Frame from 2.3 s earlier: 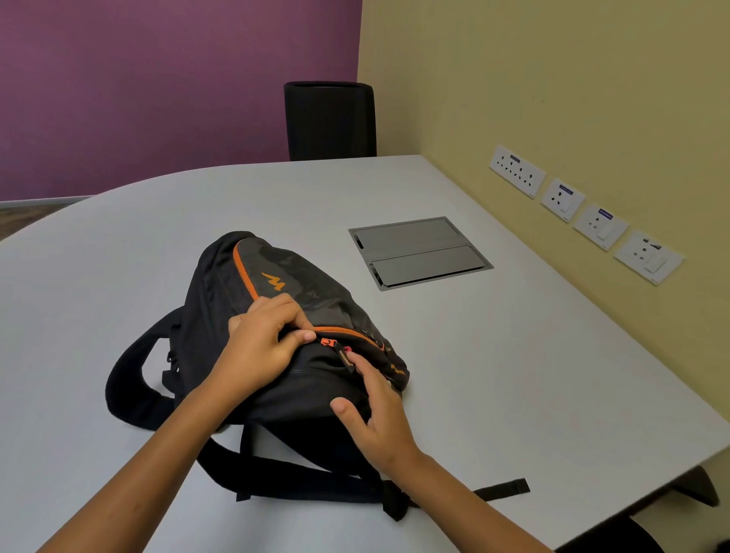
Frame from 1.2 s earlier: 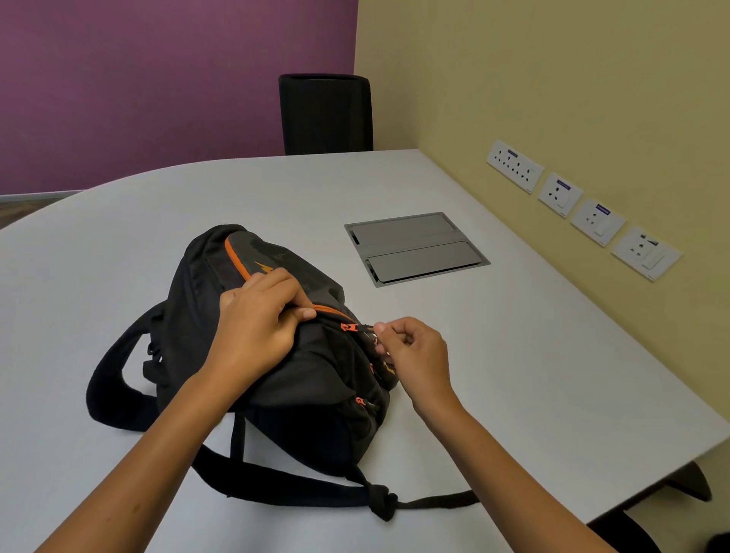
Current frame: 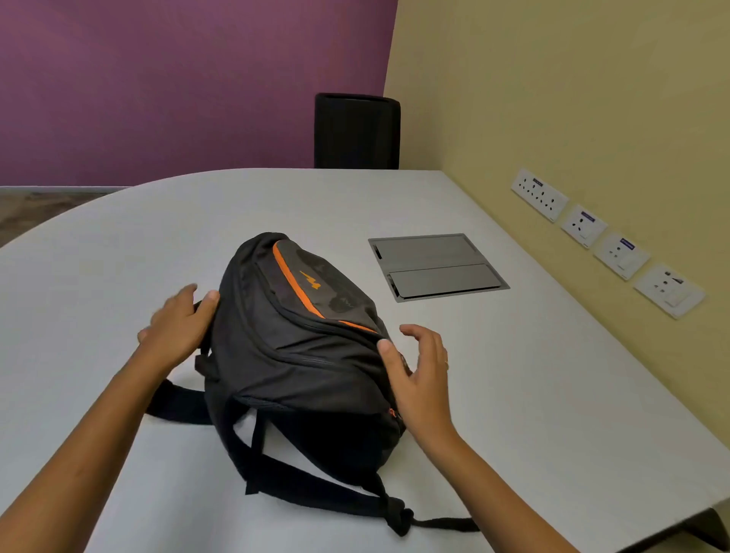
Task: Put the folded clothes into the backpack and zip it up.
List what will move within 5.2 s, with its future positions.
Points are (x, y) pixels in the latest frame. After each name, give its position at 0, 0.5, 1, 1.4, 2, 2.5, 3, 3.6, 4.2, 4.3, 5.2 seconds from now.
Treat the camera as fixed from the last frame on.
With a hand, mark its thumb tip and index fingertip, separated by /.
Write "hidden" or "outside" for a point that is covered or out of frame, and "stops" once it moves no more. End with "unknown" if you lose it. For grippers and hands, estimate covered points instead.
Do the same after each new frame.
black backpack with orange zippers: (303, 351) (276, 355) (260, 333) (304, 323) (331, 313) (366, 220) (374, 278) (370, 386) (377, 371) (378, 364) (371, 364)
left hand: (217, 294)/(211, 294) (210, 277)/(232, 308) (254, 254)/(262, 216) (319, 247)/(321, 196) (336, 241)/(338, 224) (335, 184)/(330, 171) (329, 306)/(338, 296) (322, 456)/(344, 455) (377, 327)/(378, 299) (383, 303)/(382, 274) (369, 313)/(367, 295)
right hand: (376, 344)/(391, 328) (202, 423)/(266, 339) (322, 300)/(395, 274) (370, 311)/(415, 291) (413, 287)/(429, 279) (423, 207)/(435, 198) (439, 318)/(437, 302) (450, 474)/(422, 422) (417, 334)/(418, 314) (396, 311)/(408, 283) (372, 310)/(390, 288)

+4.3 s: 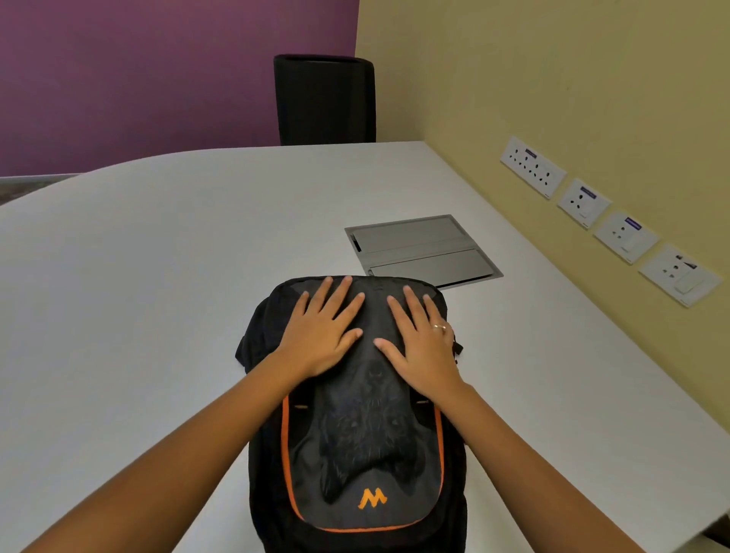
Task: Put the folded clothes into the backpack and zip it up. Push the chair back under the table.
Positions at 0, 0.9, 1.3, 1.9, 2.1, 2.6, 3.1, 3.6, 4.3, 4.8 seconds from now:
black backpack with orange zippers: (358, 416) (355, 416) (355, 409) (401, 416) (449, 413) (532, 397) (538, 394) (542, 382) stops
left hand: (362, 329)/(360, 289) (348, 330)/(345, 307) (299, 297)/(275, 285) (331, 322)/(323, 318) (378, 329)/(365, 320) (467, 327)/(447, 313) (465, 333)/(443, 316) (347, 500)/(345, 463) outside outside
right hand: (378, 337)/(392, 297) (351, 328)/(371, 297) (335, 378)/(373, 344) (402, 387)/(441, 356) (453, 381)/(484, 354) (541, 363)/(562, 339) (548, 368)/(569, 358) (440, 492)/(455, 470) outside outside

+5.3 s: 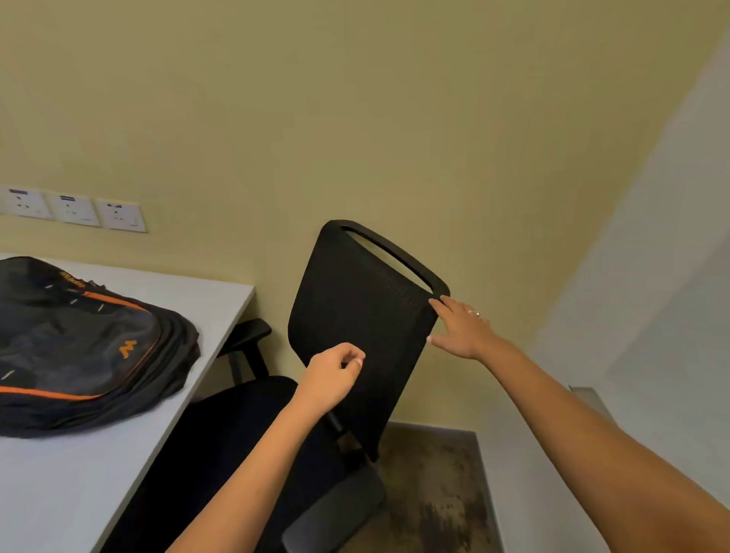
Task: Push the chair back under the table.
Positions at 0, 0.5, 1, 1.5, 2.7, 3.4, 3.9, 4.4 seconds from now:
black office chair with armrests: (325, 393) (357, 360) (377, 328) (383, 318) (414, 316) (401, 323) (377, 336) (345, 352)
left hand: (362, 357)/(369, 353) (428, 293)/(415, 281) (429, 285)/(419, 298) (439, 274)/(415, 255) (456, 330)/(418, 309) (435, 341)/(400, 321) (390, 353)/(347, 344) (356, 344)/(297, 342)
right hand: (429, 337)/(432, 297) (445, 341)/(438, 300) (446, 280)/(439, 283) (403, 242)/(387, 241) (411, 292)/(396, 284) (405, 300)/(387, 298) (384, 313)/(353, 302) (345, 307)/(311, 298)

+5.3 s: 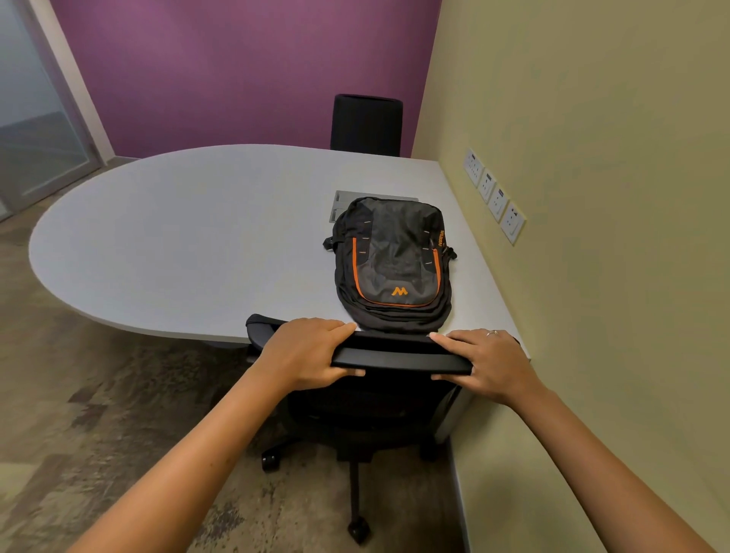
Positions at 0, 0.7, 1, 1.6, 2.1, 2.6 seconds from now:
black office chair with armrests: (367, 397) (371, 387) (371, 381) (377, 373) (379, 373) (372, 369)
left hand: (366, 370)/(358, 321) (369, 354)/(361, 307) (371, 349)/(362, 303) (378, 341)/(368, 297) (373, 335)/(362, 295) (368, 332)/(357, 292)
right hand: (437, 373)/(432, 331) (437, 357)/(432, 319) (438, 351)/(431, 313) (443, 340)/(436, 307) (435, 340)/(431, 306) (430, 340)/(430, 306)

